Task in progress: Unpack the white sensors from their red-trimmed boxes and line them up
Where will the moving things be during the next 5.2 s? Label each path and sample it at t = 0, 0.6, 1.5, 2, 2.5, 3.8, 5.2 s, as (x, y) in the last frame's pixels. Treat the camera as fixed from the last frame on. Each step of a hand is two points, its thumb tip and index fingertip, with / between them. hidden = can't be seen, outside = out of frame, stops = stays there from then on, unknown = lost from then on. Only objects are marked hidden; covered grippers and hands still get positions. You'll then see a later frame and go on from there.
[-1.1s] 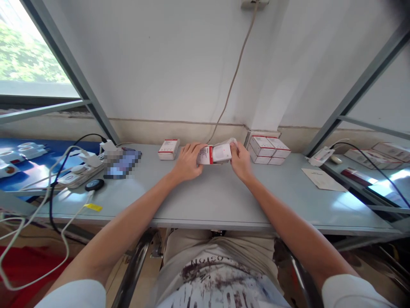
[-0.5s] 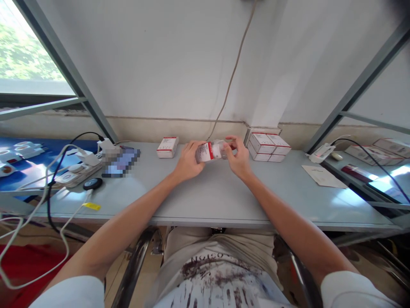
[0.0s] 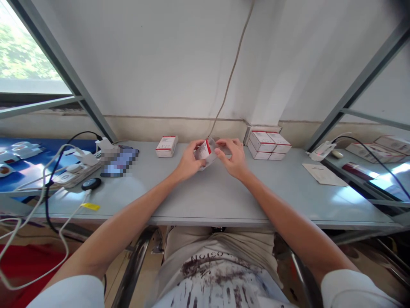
white box with red trim: (204, 151) (206, 154) (208, 159) (206, 162) (207, 161) (209, 162) (211, 160)
left hand: (205, 162)/(205, 144) (211, 163)/(203, 138) (216, 164)/(205, 139) (212, 156)/(203, 142) (211, 155)/(202, 143) stops
right hand: (215, 149)/(216, 146) (214, 147)/(224, 139) (219, 144)/(224, 139) (216, 146)/(222, 140) (216, 148)/(216, 142) (219, 147)/(214, 143) (218, 145)/(222, 150)

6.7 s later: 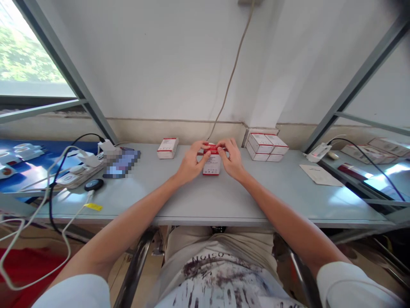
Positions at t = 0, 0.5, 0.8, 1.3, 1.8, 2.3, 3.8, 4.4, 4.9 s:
white box with red trim: (211, 161) (213, 160) (214, 159) (210, 156) (208, 147) (276, 135) stops
white box with red trim: (168, 148) (168, 148) (168, 148) (168, 148) (168, 148) (168, 148) (165, 146) (174, 148) (176, 149)
left hand: (211, 153)/(210, 149) (214, 160)/(211, 145) (214, 160)/(207, 144) (211, 155)/(205, 155) (208, 149)/(203, 149) (203, 148)/(200, 147) (181, 152)/(175, 138) (184, 151)/(177, 141) (186, 153)/(178, 145)
right hand: (219, 147)/(216, 149) (220, 147)/(218, 144) (222, 144)/(218, 145) (220, 146)/(219, 144) (212, 158)/(216, 142) (276, 134)/(284, 131) (209, 163)/(209, 148) (209, 162)/(209, 150) (213, 161)/(215, 153)

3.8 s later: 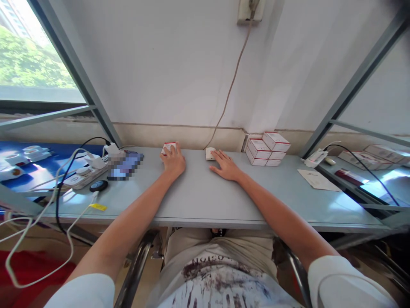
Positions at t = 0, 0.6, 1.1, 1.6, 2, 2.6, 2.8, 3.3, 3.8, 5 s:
white box with red trim: (168, 150) (176, 152) (178, 152) (188, 155) (195, 156) (200, 159) (200, 160) (199, 160) (199, 161) (202, 158)
white sensor: (210, 153) (211, 158) (214, 160) (217, 159) (214, 157) (215, 159) (216, 159) (216, 161) (214, 162) (212, 158)
left hand: (183, 156)/(177, 142) (186, 155)/(180, 145) (188, 157)/(180, 148) (197, 160)/(191, 150) (202, 162)/(196, 152) (205, 166)/(202, 154) (205, 166)/(203, 155) (205, 166)/(203, 155) (205, 168)/(202, 156) (209, 168)/(204, 151)
right hand: (210, 166)/(210, 152) (210, 165)/(210, 154) (214, 165)/(216, 157) (217, 164)/(220, 156) (216, 163)/(217, 153) (216, 165)/(217, 154) (216, 165)/(217, 154) (215, 168)/(215, 156) (215, 169)/(211, 156) (215, 164)/(214, 152)

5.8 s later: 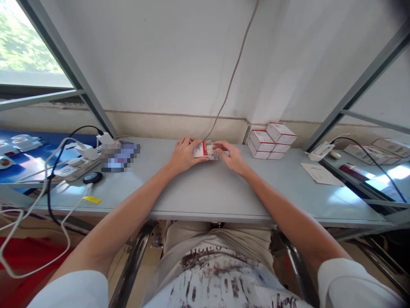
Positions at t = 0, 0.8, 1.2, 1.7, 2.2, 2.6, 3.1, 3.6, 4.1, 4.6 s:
white box with red trim: (201, 150) (203, 150) (202, 148) (207, 154) (212, 156) (212, 157) (213, 158) (212, 158) (211, 157) (207, 153)
left hand: (209, 158)/(203, 142) (212, 159)/(207, 142) (212, 154)/(205, 142) (211, 152)/(204, 140) (213, 154)/(204, 136) (211, 151)/(209, 142) (213, 152)/(209, 144) (213, 153)/(205, 138) (209, 148)/(210, 143) (204, 144)/(201, 140)
right hand: (217, 149)/(213, 145) (213, 149)/(208, 144) (211, 149)/(208, 148) (221, 141)/(218, 143) (224, 139)/(224, 132) (224, 140)/(218, 142) (221, 142)/(224, 135) (220, 142)/(217, 138) (216, 146)/(209, 140) (209, 154)/(213, 136)

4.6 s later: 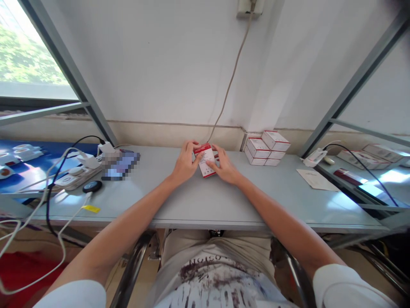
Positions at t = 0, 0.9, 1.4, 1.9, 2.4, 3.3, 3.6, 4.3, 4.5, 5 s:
right hand: (207, 162)/(211, 144) (204, 169)/(206, 150) (205, 169)/(206, 150) (205, 170)/(205, 150) (205, 170)/(205, 150) (205, 169)/(205, 151) (205, 169)/(204, 151) (203, 175)/(205, 150) stops

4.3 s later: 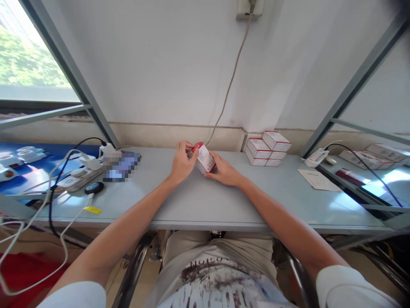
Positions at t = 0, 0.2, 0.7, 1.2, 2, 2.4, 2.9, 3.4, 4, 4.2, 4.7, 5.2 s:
white box with red trim: (204, 158) (204, 158) (205, 159) (206, 157) (257, 128) (263, 139) stops
left hand: (199, 148)/(194, 148) (198, 149)/(193, 147) (200, 151)/(194, 147) (199, 150)/(193, 150) (198, 151)/(195, 150) (198, 152)/(195, 150) (199, 153)/(196, 151) (200, 154)/(197, 152) (202, 163)/(200, 158) (202, 168)/(199, 159) stops
right hand: (204, 175)/(205, 151) (204, 175)/(206, 151) (204, 175)/(208, 150) (209, 168)/(210, 153) (251, 140)/(261, 131) (258, 143)/(263, 138) (257, 143)/(269, 135) (256, 144)/(268, 135) (228, 157)/(228, 148) (226, 163)/(228, 154) (226, 164)/(227, 159) (226, 164)/(227, 159)

